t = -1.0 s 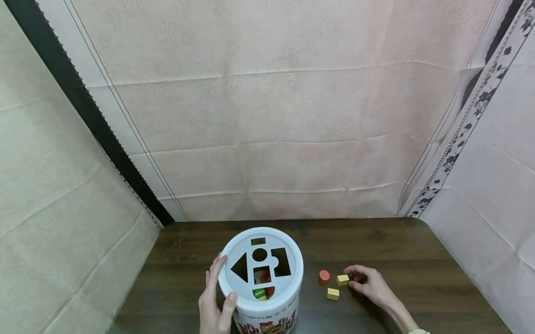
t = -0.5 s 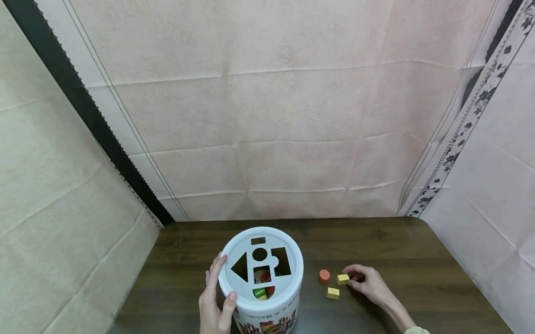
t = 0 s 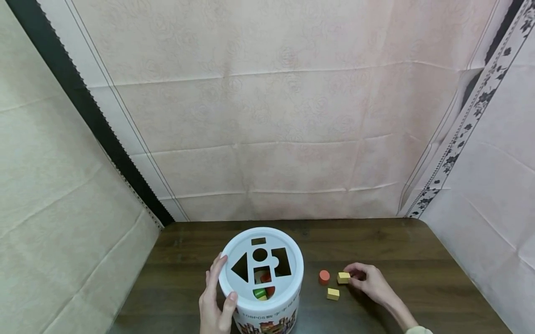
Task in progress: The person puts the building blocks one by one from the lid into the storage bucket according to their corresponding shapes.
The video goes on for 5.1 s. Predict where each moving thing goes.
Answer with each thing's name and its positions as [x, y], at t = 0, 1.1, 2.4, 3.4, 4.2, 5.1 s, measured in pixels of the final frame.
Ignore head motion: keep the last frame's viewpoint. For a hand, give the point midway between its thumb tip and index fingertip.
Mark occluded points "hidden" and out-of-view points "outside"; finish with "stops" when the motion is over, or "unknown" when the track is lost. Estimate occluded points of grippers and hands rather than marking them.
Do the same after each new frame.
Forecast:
yellow rectangular block: [344, 277] [330, 249] [277, 231] hidden hidden hidden
right hand: [344, 276] [332, 248] [279, 230] [263, 235] [327, 255] [336, 287]

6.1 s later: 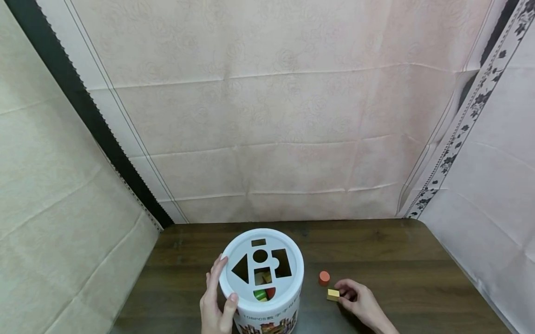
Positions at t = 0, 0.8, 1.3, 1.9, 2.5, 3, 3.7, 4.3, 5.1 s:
yellow rectangular block: [333, 295] [333, 294] [332, 278] [325, 260] [311, 240] [288, 231] [261, 236] hidden hidden
right hand: [334, 295] [335, 293] [334, 279] [328, 260] [317, 240] [292, 230] [265, 234] [273, 230] [321, 248]

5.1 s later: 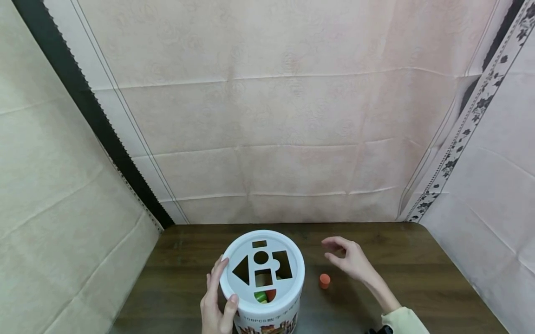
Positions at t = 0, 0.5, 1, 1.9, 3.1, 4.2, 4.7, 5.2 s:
orange cylinder block: [324, 280] [324, 280] [324, 280] [324, 280] [326, 254] [310, 240] [291, 242] [271, 248]
right hand: [321, 250] [328, 268] [326, 276] [322, 279] [324, 255] [309, 241] [291, 242] [271, 247]

